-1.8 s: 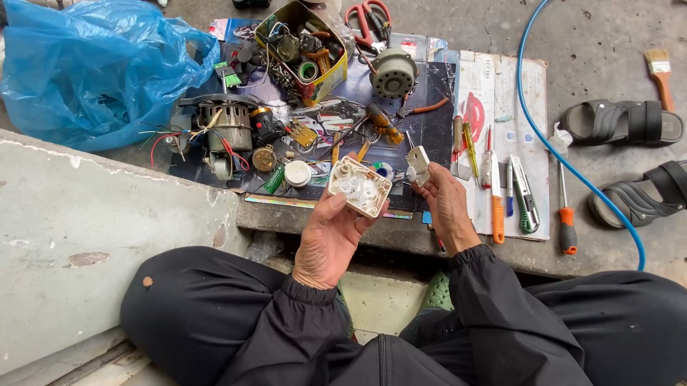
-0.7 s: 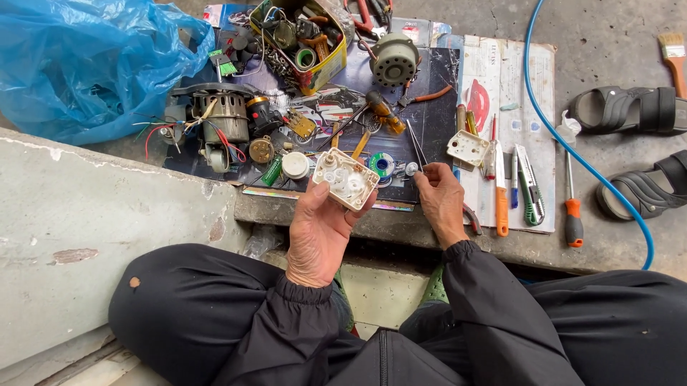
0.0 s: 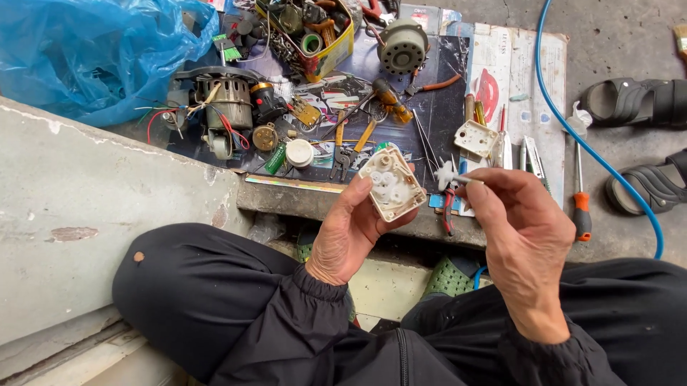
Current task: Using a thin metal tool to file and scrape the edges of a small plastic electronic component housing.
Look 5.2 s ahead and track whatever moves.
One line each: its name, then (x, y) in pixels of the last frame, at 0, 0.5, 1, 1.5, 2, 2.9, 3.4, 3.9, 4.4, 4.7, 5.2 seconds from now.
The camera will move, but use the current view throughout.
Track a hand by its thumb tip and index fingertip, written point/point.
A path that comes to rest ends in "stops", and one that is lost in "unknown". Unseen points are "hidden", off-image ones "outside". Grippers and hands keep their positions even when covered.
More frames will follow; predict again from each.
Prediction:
cream plastic gearbox housing: (392, 183) (399, 196) (402, 196) (400, 199) (404, 198) (406, 195) (406, 194) (404, 195) (399, 194) (401, 195) (404, 197)
white gear with metal shaft: (448, 176) (438, 200) (452, 201) (456, 213) (433, 207) (414, 207) (412, 205) (411, 206) (404, 203) (407, 207) (407, 210)
left hand: (367, 183)/(394, 158) (375, 188)/(400, 156) (378, 192)/(402, 159) (376, 194)/(402, 155) (381, 194)/(404, 155) (384, 192)/(404, 156) (386, 188)/(406, 159) (372, 176)/(404, 157) (365, 175)/(403, 160) (371, 178)/(402, 161) (375, 182)/(403, 160)
right hand: (471, 193)/(476, 176) (472, 205)/(464, 194) (479, 198)/(462, 190) (479, 200)/(461, 197) (460, 216)/(457, 199) (434, 215)/(435, 206) (426, 213)/(428, 203) (459, 200)/(453, 191) (442, 207)/(437, 201) (424, 218)/(430, 197) (423, 219)/(422, 209)

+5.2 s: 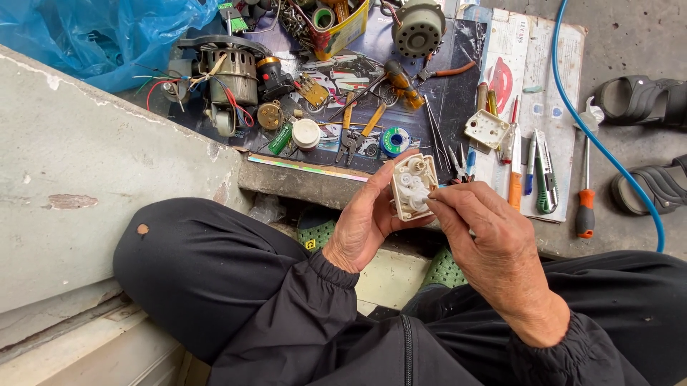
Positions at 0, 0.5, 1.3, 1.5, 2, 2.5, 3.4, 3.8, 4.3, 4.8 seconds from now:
cream plastic gearbox housing: (415, 187) (408, 168) (444, 121) (446, 115) (432, 119) (421, 128) (414, 127) (408, 130) stops
white gear with metal shaft: (420, 199) (418, 177) (463, 125) (463, 117) (445, 120) (434, 129) (428, 127) (422, 130) stops
left hand: (388, 170)/(417, 149) (368, 163)/(402, 146) (439, 159)/(423, 72) (440, 147)/(439, 85) (429, 143)/(435, 98) (414, 147)/(425, 110) (405, 153)/(421, 110) (405, 149)/(413, 113) (408, 151)/(412, 113) (404, 157)/(417, 102)
right hand: (435, 209)/(436, 199) (404, 223)/(445, 153) (446, 180)/(459, 101) (444, 171)/(457, 99) (432, 171)/(447, 99) (422, 177)/(433, 105) (418, 179)/(427, 103) (414, 180)/(423, 107) stops

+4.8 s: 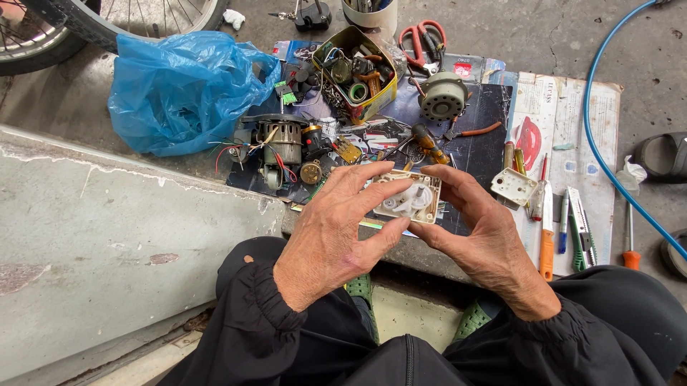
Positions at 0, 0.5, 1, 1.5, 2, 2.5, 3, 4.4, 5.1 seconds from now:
cream plastic gearbox housing: (408, 196) (407, 198) (406, 200) (403, 199) (411, 193) (430, 198) (422, 208) (521, 130) (503, 142)
white gear with metal shaft: (420, 196) (417, 197) (416, 199) (413, 199) (425, 194) (443, 203) (433, 215) (567, 112) (545, 123)
left hand: (398, 226)/(407, 183) (397, 206)/(403, 188) (402, 207)/(400, 190) (399, 206)/(397, 187) (386, 183)/(389, 148) (404, 233)/(410, 181) (406, 233)/(400, 182) (500, 170)/(508, 126) (476, 175)/(485, 120)
right hand: (414, 236)/(424, 172) (413, 238)/(420, 174) (411, 239)/(417, 175) (409, 237)/(415, 175) (422, 234)/(429, 173) (425, 242)/(458, 181) (416, 250)/(453, 195) (560, 174)/(566, 99) (501, 192)/(554, 142)

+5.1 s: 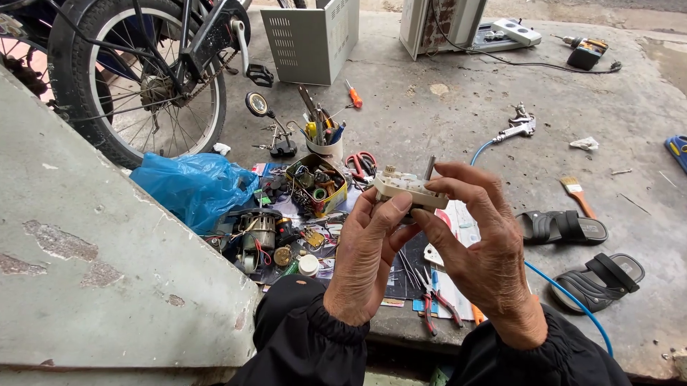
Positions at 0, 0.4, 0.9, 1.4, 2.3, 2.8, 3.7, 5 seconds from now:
cream plastic gearbox housing: (410, 192) (412, 193) (413, 193) (413, 194) (408, 195) (406, 196) (377, 190) (393, 206)
cream plastic housing cover: (434, 254) (434, 254) (434, 254) (434, 254) (434, 254) (434, 254) (457, 259) (438, 217)
white gear with metal shaft: (426, 180) (428, 180) (429, 180) (429, 180) (425, 185) (423, 185) (390, 183) (405, 200)
left hand: (398, 205)/(401, 186) (401, 206)/(402, 186) (403, 208)/(401, 185) (403, 211)/(402, 185) (398, 210)/(403, 191) (398, 211)/(398, 190) (366, 202)/(371, 184) (381, 215)/(386, 207)
right hand: (417, 221)/(431, 187) (415, 220)/(430, 186) (417, 217)/(430, 187) (417, 218)/(426, 186) (411, 221)/(444, 171) (412, 220)/(438, 176) (476, 274)/(481, 255) (435, 243)/(446, 207)

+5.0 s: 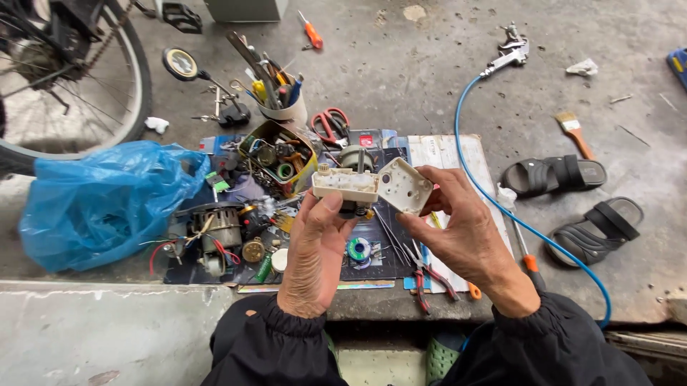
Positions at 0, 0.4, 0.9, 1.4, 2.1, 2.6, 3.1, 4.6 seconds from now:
cream plastic gearbox housing: (346, 187) (346, 186) (343, 186) (349, 188) (359, 191) (361, 193) (356, 190) (360, 195)
cream plastic housing cover: (405, 187) (395, 192) (389, 190) (392, 196) (397, 199) (398, 198) (399, 199) (405, 168)
white gear with metal shaft: (361, 176) (361, 175) (356, 175) (363, 179) (372, 184) (373, 187) (368, 184) (373, 187)
left hand: (330, 204)/(338, 184) (333, 202)/(338, 180) (334, 195)/(332, 179) (345, 196)/(338, 181) (355, 203)/(346, 185) (362, 206)/(347, 184) (356, 202)/(343, 182) (352, 203)/(349, 190)
right hand: (403, 220)/(414, 172) (391, 225)/(402, 181) (380, 220)/(392, 173) (412, 189)/(396, 176) (404, 191)/(393, 186) (404, 188)/(392, 182) (421, 175)/(394, 181) (442, 152)/(412, 162)

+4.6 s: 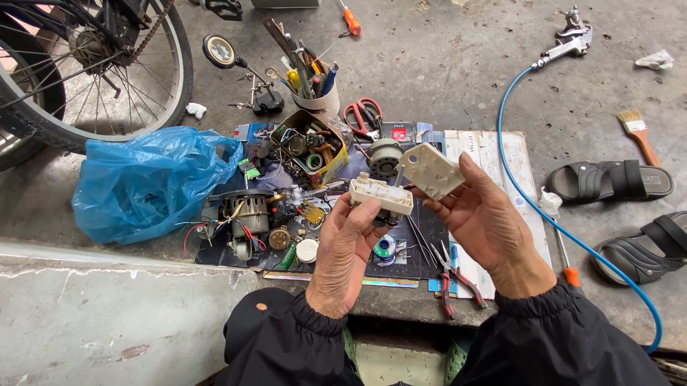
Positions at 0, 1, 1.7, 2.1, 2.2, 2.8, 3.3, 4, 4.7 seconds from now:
cream plastic gearbox housing: (381, 197) (395, 204) (395, 203) (398, 202) (398, 204) (400, 202) (398, 198) stops
cream plastic housing cover: (432, 170) (411, 171) (404, 175) (405, 177) (405, 177) (408, 179) (409, 176) (402, 181) (402, 180)
white gear with metal shaft: (395, 190) (411, 196) (408, 195) (411, 195) (412, 196) hidden hidden hidden hidden
left hand: (372, 206)/(371, 190) (390, 207)/(386, 194) (390, 204)/(385, 194) (392, 205)/(386, 195) (392, 207)/(387, 197) (396, 199)/(389, 198) (391, 197)/(387, 195) stops
right hand: (473, 157)/(439, 165) (452, 155)/(421, 159) (437, 165)/(421, 165) (432, 169)/(420, 166) (432, 169)/(420, 168) (442, 168)/(425, 171) (441, 167)/(425, 164) (434, 177)/(415, 175) (438, 180)/(417, 176)

